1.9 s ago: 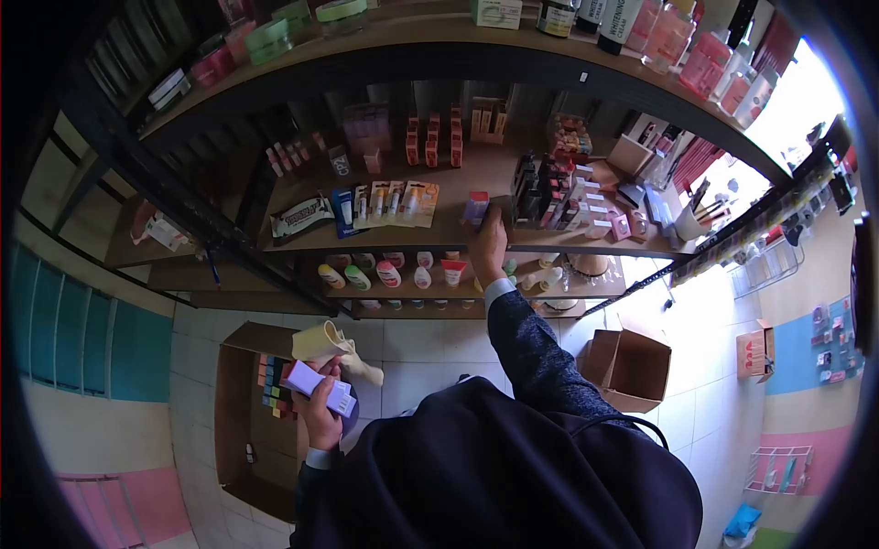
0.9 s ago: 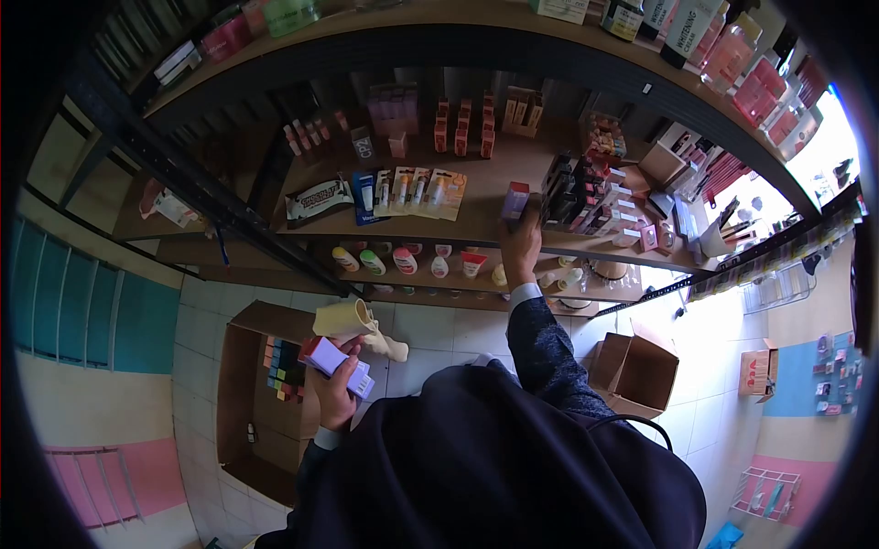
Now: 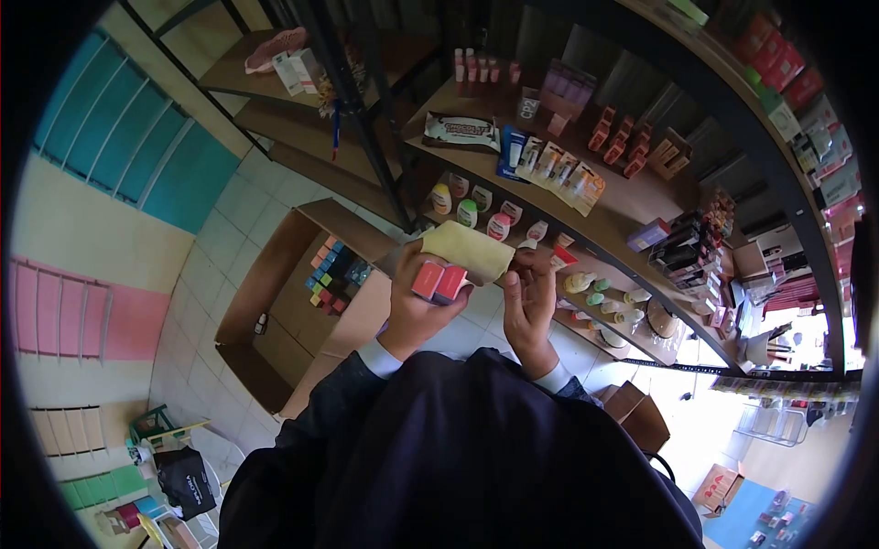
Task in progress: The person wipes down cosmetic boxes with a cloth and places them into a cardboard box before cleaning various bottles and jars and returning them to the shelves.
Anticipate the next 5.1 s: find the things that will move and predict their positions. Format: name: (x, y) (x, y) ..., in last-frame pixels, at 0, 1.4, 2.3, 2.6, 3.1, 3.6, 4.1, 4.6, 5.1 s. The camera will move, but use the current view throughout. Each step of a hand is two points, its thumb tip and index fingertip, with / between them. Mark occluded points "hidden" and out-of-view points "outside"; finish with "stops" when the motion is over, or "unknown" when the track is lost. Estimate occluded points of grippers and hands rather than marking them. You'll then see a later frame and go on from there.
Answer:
yellow cloth: (468, 253) (373, 288) (493, 298) (499, 293) (497, 283) (503, 236) (490, 235) (492, 249) (481, 292)
lavender box with red top: (450, 284) (393, 310) (661, 210) (651, 212) stops
lavender box with red top: (427, 280) (363, 316) (461, 314) (469, 311) (469, 301) (494, 268) (522, 263) (530, 273) (659, 163)
left hand: (467, 291)/(447, 261) (400, 345)/(379, 299) (488, 319)/(474, 312) (495, 314)/(482, 308) (499, 304)/(488, 296) (509, 284)/(496, 257) (486, 275)/(492, 263) (475, 288)/(502, 260) (450, 299)/(471, 277)
right hand: (506, 274)/(518, 259) (387, 319)/(391, 286) (668, 200)/(667, 189) (660, 210)/(660, 194) (665, 209)/(665, 192) (494, 285)/(508, 249) (516, 280)/(525, 243) (525, 294)/(528, 253) (648, 164)/(652, 156)

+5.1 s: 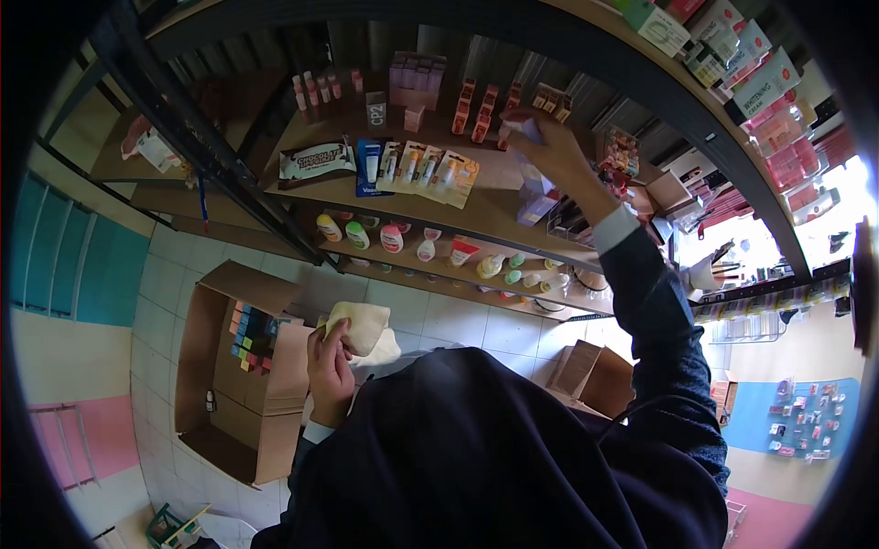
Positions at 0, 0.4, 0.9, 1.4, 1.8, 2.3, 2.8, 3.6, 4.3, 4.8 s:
yellow cloth: (361, 331) (358, 320) (362, 328) (350, 323) (295, 353) (260, 339) (267, 335) (226, 319) (246, 293) (371, 280)
lavender box with red top: (519, 129) (513, 170) stops
lavender box with red top: hidden hidden hidden hidden hidden (249, 365) (246, 355) (182, 341) (244, 343) (361, 330)
lavender box with red top: hidden hidden hidden hidden hidden (241, 361) (243, 354) (180, 331) (239, 328) (347, 328)
left hand: (334, 347)/(345, 320) (341, 347)/(350, 319) (340, 347)/(349, 321) (335, 344)/(330, 320) (294, 365)/(295, 357) (247, 369)/(236, 363) (254, 360)/(239, 355) (192, 351)/(171, 330) (248, 352)/(234, 321) (343, 314)/(361, 287)
right hand: (504, 135)/(510, 124) (511, 162)/(509, 145) (508, 172)/(507, 152) (504, 152)/(499, 128) (301, 373)/(279, 339) (261, 330)/(261, 311) (272, 331)/(271, 307) (230, 300)/(207, 285) (259, 301)/(236, 266) (375, 284)/(378, 268)

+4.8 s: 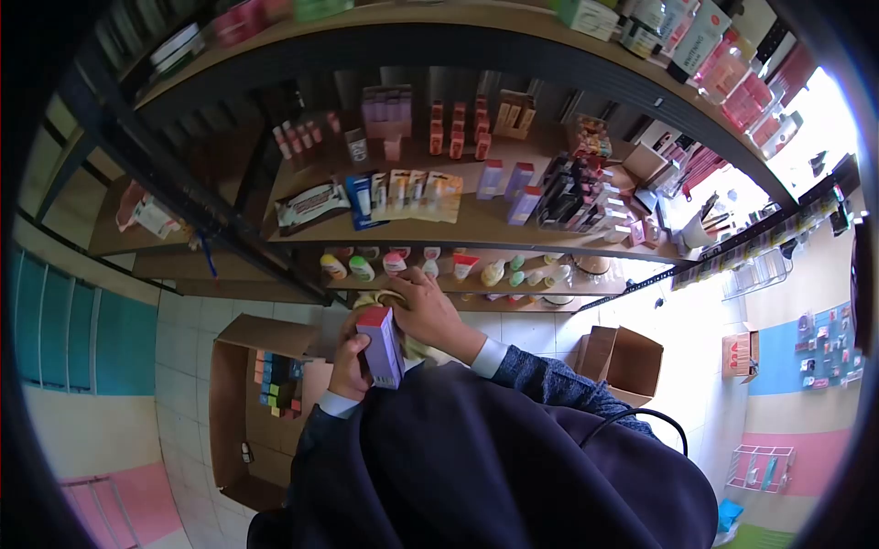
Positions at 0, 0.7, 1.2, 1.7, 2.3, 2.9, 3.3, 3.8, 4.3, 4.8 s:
yellow cloth: (385, 302) (483, 351) (450, 332) (434, 340) (437, 336) (487, 326) (454, 324) (432, 334) stops
lavender box with red top: (385, 349) (447, 347) (488, 218) (489, 198) stops
lavender box with red top: (371, 350) (428, 354) (396, 347) (388, 363) (392, 358) (441, 320) (518, 182) (515, 137) (502, 149) (501, 148)
left hand: (365, 337)/(377, 310) (435, 345)/(444, 333) (398, 336)/(425, 316) (389, 350)/(412, 329) (395, 344)/(416, 325) (437, 317)/(458, 298) (389, 309)/(442, 307) (360, 329)/(412, 320) (367, 330)/(417, 320) (368, 339)/(413, 327)
right hand: (389, 304)/(389, 290) (471, 329)/(456, 307) (511, 218)/(510, 196) (500, 197)/(499, 177) (501, 201)/(500, 179) (460, 305)/(446, 285) (534, 193)/(528, 159) (518, 128)/(515, 114) (507, 149)/(500, 135) (504, 155)/(499, 135)

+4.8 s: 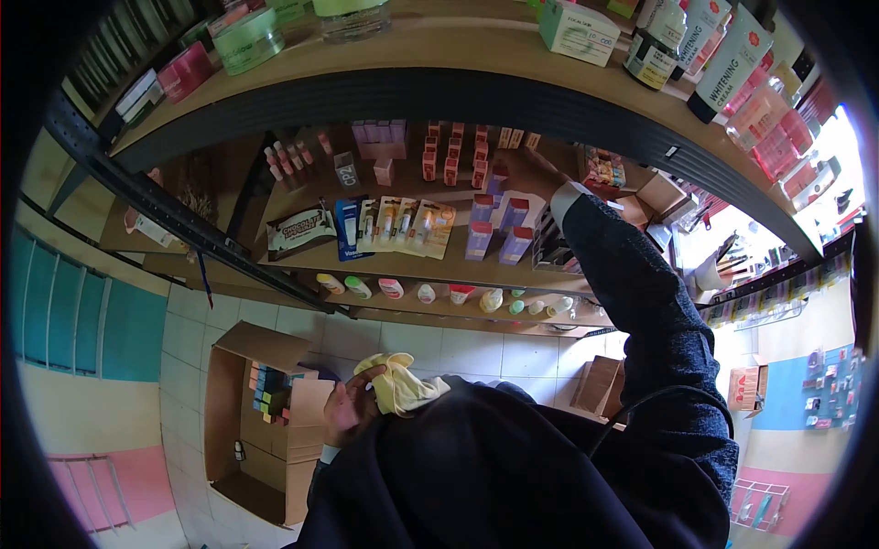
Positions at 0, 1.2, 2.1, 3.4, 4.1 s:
yellow cloth: (401, 384) (264, 384) (262, 397) (245, 435) (260, 420)
lavender box with red top: hidden hidden hidden (250, 452) (260, 484)
left hand: (335, 382)/(384, 370) (259, 394)/(254, 381) (287, 429)/(272, 424) (260, 447)/(242, 437) (265, 475)/(256, 477)
right hand: (500, 187)/(495, 164) (267, 388)/(256, 372) (255, 370)/(256, 367) (255, 439)/(241, 437) (256, 429)/(259, 415)

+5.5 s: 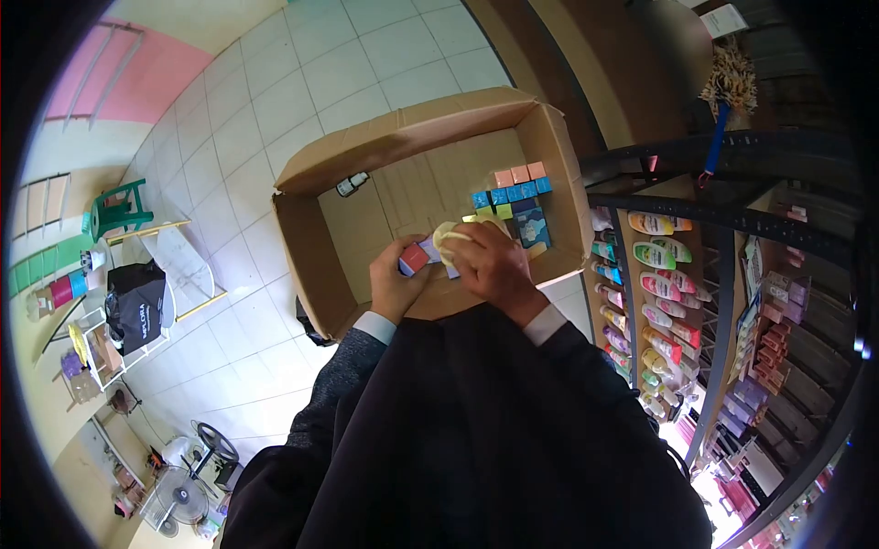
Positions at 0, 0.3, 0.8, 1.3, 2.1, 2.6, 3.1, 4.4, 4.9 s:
yellow cloth: (459, 239) (528, 252) (487, 248) (483, 292) (686, 419) (650, 508) (613, 528) (669, 440) (670, 437)
lavender box with red top: (413, 258) (380, 258) (351, 300) (407, 324) (626, 434) (638, 503) (634, 512) (658, 442) (657, 441)
lavender box with orange-red top: (433, 248) (402, 241) (367, 283) (446, 335) (632, 442) (648, 496) (632, 516) (669, 443) (669, 443)
lavender box with red top: (452, 270) (452, 270) (449, 268) (443, 264) (660, 349) (664, 456) (643, 491) (672, 399) (672, 398)
display of dark lipstick boxes: hidden hidden hidden hidden (729, 446) (729, 446) (729, 446) (734, 439) (742, 427)
left hand: (431, 265)/(419, 237) (409, 258)/(385, 245) (379, 295)/(348, 277) (428, 350)/(431, 313) (606, 453)/(654, 414) (633, 515)/(658, 485) (619, 526)/(640, 508) (655, 451)/(663, 432) unknown
right hand: (459, 255)/(450, 245) (465, 243)/(472, 244) (445, 268)/(447, 261) (464, 301)/(454, 250) (711, 418)/(719, 385) (652, 514)/(663, 504) (646, 530)/(661, 523) (710, 440)/(711, 443) (720, 429)/(723, 430)

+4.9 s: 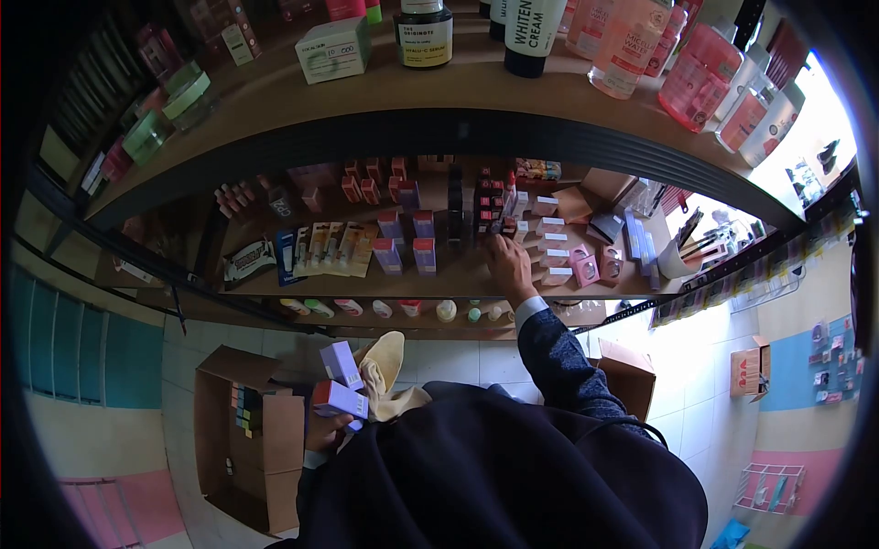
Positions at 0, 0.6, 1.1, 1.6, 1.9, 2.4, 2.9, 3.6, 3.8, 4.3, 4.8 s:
yellow cloth: (385, 380) (379, 379) (384, 382) (368, 393) (369, 393) (369, 398) (392, 381) (388, 418) (404, 425) (438, 413) (432, 403)
lavender box with red top: (336, 415) (334, 416) hidden hidden hidden hidden hidden (334, 447) (343, 443) (370, 432) (365, 424)
lavender box with orange-red top: (339, 403) (336, 404) (344, 412) (340, 430) (344, 429) (344, 435) (353, 412) (335, 431) (352, 426) (379, 414) (372, 408)
lavender box with red top: (341, 369) (335, 370) (341, 378) (332, 400) (334, 401) (333, 406) (351, 376) (345, 400) (368, 395) (490, 276) (484, 258)
display of dark lipstick boxes: (485, 207) (490, 187) stops
right hand: (487, 250)/(492, 243) (488, 229)/(495, 219) (507, 133)/(507, 130) (473, 120)/(473, 116) (467, 108)/(466, 105) (478, 102)/(475, 97) (514, 230)/(510, 223) (442, 349)/(440, 334) (385, 405)/(379, 368) (478, 289)/(498, 259) (476, 277)/(497, 248)

